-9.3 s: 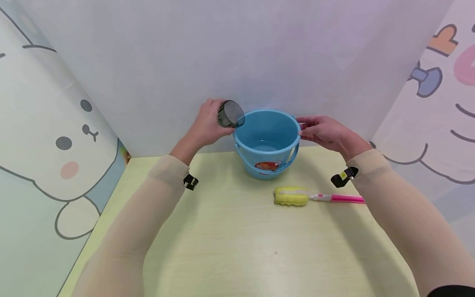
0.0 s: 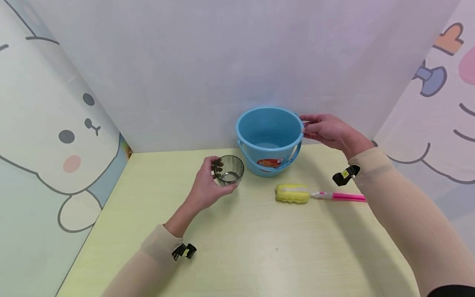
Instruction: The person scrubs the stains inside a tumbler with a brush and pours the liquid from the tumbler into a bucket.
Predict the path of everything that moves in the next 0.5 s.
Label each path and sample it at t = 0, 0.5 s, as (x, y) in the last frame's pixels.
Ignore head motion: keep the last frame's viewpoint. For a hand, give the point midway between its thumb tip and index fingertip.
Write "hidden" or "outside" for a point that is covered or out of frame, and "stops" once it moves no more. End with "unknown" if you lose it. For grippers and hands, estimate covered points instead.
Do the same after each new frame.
smoky gray glass tumbler: (229, 171) (242, 185)
left hand: (228, 172) (243, 187)

